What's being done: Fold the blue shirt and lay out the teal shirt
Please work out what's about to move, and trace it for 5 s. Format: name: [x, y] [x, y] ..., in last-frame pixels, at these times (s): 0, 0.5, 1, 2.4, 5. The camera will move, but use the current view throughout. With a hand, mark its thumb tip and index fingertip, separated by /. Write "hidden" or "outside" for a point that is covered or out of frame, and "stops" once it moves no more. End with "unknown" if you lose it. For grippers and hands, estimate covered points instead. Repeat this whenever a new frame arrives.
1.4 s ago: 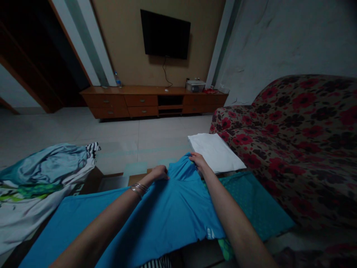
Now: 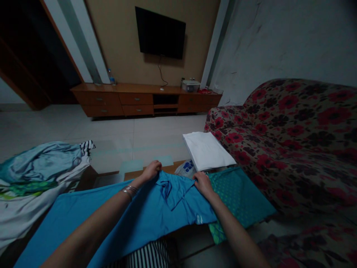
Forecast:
blue shirt: [134, 217] [120, 217] [120, 213] [114, 222] outside
left hand: [156, 171]/[161, 171] [161, 183]/[165, 180] [153, 181]/[159, 178] [166, 211]/[167, 194] outside
right hand: [196, 182]/[193, 180] [197, 181]/[194, 179] [198, 181]/[194, 179] [212, 203]/[212, 201] unknown

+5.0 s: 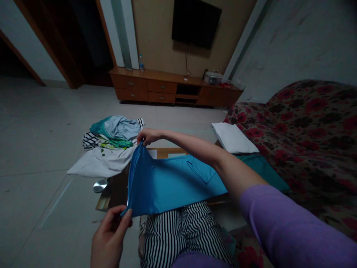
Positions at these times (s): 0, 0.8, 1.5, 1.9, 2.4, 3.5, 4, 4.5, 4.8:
blue shirt: [167, 181] [210, 172] [211, 173] [215, 175] [210, 178] [201, 167] [184, 186] [182, 188] [180, 189]
left hand: [133, 212]/[128, 211] [247, 186]/[245, 186] [252, 190]/[250, 187] [220, 169]/[223, 169] [199, 157]/[199, 154] [187, 159]/[183, 157] [162, 184]/[158, 182] [184, 160]/[187, 153] [187, 162]/[191, 155]

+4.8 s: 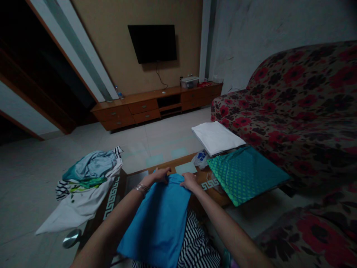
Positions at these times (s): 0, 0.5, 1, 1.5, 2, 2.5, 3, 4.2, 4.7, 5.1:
blue shirt: [159, 220] [156, 225] [159, 221] [202, 190] [232, 161] [254, 163] [251, 171] [245, 170] [244, 172] [247, 168]
left hand: [166, 182]/[170, 173] [154, 185]/[158, 187] [156, 182]/[157, 180] [181, 158]/[179, 155] [212, 135]/[209, 131] [243, 129]/[242, 127] [263, 139]/[260, 133] [243, 201]/[245, 201] [244, 201]/[245, 202] [238, 202]/[238, 203]
right hand: [182, 185]/[183, 179] [176, 198]/[172, 195] [183, 190]/[178, 186] [215, 185]/[206, 175] [252, 161]/[245, 154] [286, 154]/[277, 148] [280, 166]/[276, 162] [252, 138]/[247, 138] [212, 159]/[211, 157] [210, 157]/[207, 155]

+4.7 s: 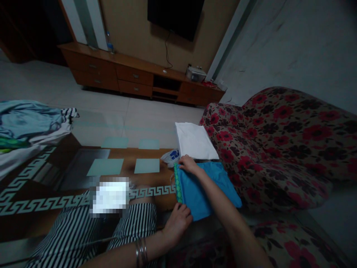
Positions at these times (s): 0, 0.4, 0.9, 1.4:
right hand: [180, 166]/[179, 164] [178, 163]/[176, 161] [222, 168]/[219, 166] [222, 168]/[220, 167]

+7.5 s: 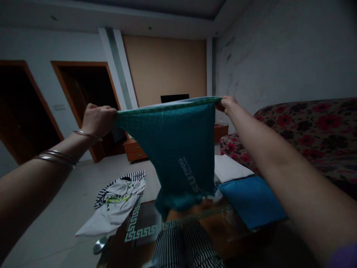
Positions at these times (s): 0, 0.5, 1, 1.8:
teal shirt with white lettering: [178, 149] [172, 182] [176, 197] [178, 213]
left hand: [117, 110]/[110, 113] [133, 209]/[136, 213] [148, 233]/[146, 226] [131, 260]/[131, 253]
right hand: [225, 92]/[213, 98] [217, 181]/[212, 182] [216, 201]/[215, 200] [222, 227]/[220, 220]

